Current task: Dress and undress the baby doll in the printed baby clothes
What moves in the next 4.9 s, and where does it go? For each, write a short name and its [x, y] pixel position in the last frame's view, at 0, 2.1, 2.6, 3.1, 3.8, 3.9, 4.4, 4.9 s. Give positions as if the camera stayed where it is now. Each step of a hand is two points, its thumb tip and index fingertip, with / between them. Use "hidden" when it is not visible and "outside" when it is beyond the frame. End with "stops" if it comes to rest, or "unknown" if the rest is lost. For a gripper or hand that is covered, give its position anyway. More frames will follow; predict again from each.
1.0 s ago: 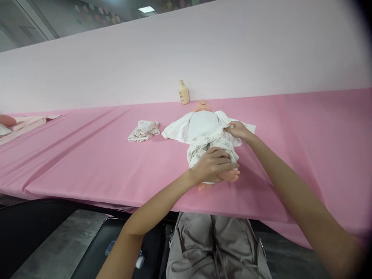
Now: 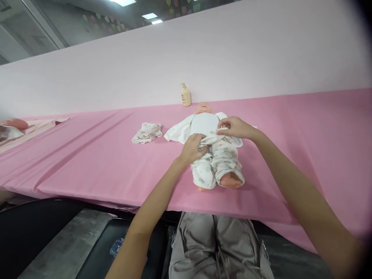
baby doll: [209, 136] [205, 131] [203, 119] stops
white printed baby pants: [216, 160] [209, 149] [208, 148] [206, 145] stops
right hand: [217, 134]/[220, 133] [220, 119]/[217, 125] [221, 126]/[220, 126] [218, 121]/[219, 120] [219, 115]/[219, 115] [219, 113]/[218, 114] [214, 116]/[215, 118] [214, 115]/[213, 118]

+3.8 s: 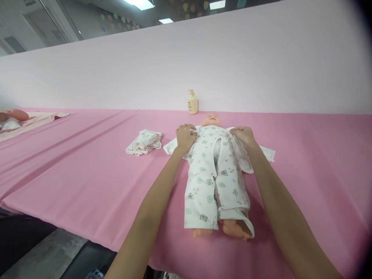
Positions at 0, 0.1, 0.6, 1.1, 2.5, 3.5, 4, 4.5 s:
white printed baby pants: [216, 177] [216, 177] [216, 178] [217, 180] [216, 191] stops
white printed baby shirt: [213, 129] [213, 129] [213, 129] [213, 129] [213, 132] [213, 134] [213, 134] [214, 143]
left hand: [193, 133]/[195, 131] [196, 132]/[200, 133] [198, 133]/[197, 138] [215, 136]/[205, 135] [186, 136]/[184, 140] [220, 147]/[232, 147] [226, 147]/[230, 146] [215, 139]/[213, 130]
right hand: [230, 133]/[230, 132] [231, 131]/[229, 131] [225, 133]/[225, 135] [224, 132]/[223, 135] [238, 137]/[240, 139] [244, 130]/[242, 128] unknown

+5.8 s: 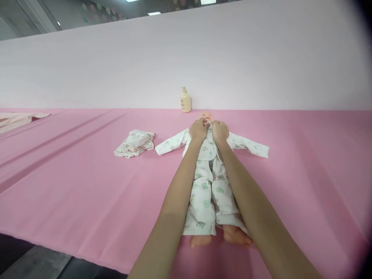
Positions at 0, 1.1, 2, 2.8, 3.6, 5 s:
left hand: [208, 124]/[207, 123] [209, 124]/[211, 125] [207, 125]/[211, 123] [207, 124]/[211, 124] [206, 124]/[208, 121] [212, 128]/[214, 132]

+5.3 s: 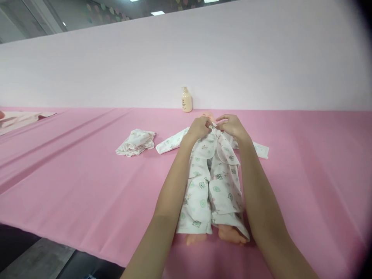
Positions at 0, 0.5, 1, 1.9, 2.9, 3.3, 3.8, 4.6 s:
left hand: [209, 131]/[212, 128] [206, 131]/[212, 127] [206, 130]/[209, 123] [206, 129]/[211, 123] [206, 129]/[211, 124] [207, 134]/[213, 125] [212, 138]/[216, 129] [214, 139]/[217, 125]
right hand: [218, 128]/[215, 122] [218, 129]/[212, 124] [221, 132]/[211, 127] [214, 132]/[209, 128] [214, 130]/[213, 131] [214, 130]/[212, 131] [220, 139]/[220, 138] [219, 136]/[213, 126]

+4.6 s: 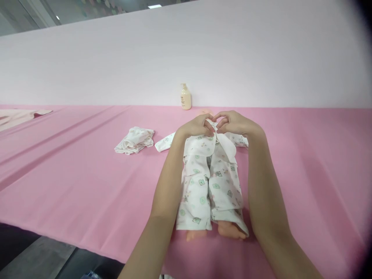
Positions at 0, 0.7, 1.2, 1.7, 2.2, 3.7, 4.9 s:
left hand: [213, 137]/[217, 122] [212, 135]/[215, 117] [211, 135]/[214, 117] [212, 132]/[216, 118] [213, 132]/[216, 120] [213, 133]/[220, 116] [197, 162]/[197, 149]
right hand: [219, 133]/[213, 124] [217, 132]/[210, 122] [218, 132]/[210, 122] [212, 135]/[207, 126] [212, 137]/[204, 125] [215, 133]/[208, 120] [224, 158]/[222, 149]

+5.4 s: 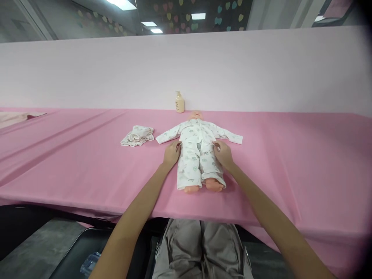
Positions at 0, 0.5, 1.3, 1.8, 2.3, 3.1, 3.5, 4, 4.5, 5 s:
left hand: [180, 146]/[182, 143] [180, 146]/[182, 146] [185, 146]/[187, 146] [178, 151]/[179, 151] [182, 148]/[182, 152] [179, 143]/[181, 144] [183, 151]/[183, 149] [186, 152]/[186, 149] [185, 153]/[182, 156] [180, 149]/[181, 147]
right hand: [216, 147]/[212, 144] [217, 145]/[214, 148] [214, 148]/[209, 145] [218, 152]/[216, 150] [218, 147]/[217, 150] [221, 144]/[218, 144] [214, 152]/[215, 149] [213, 151]/[215, 149] [217, 150]/[219, 151] [217, 148]/[215, 146]

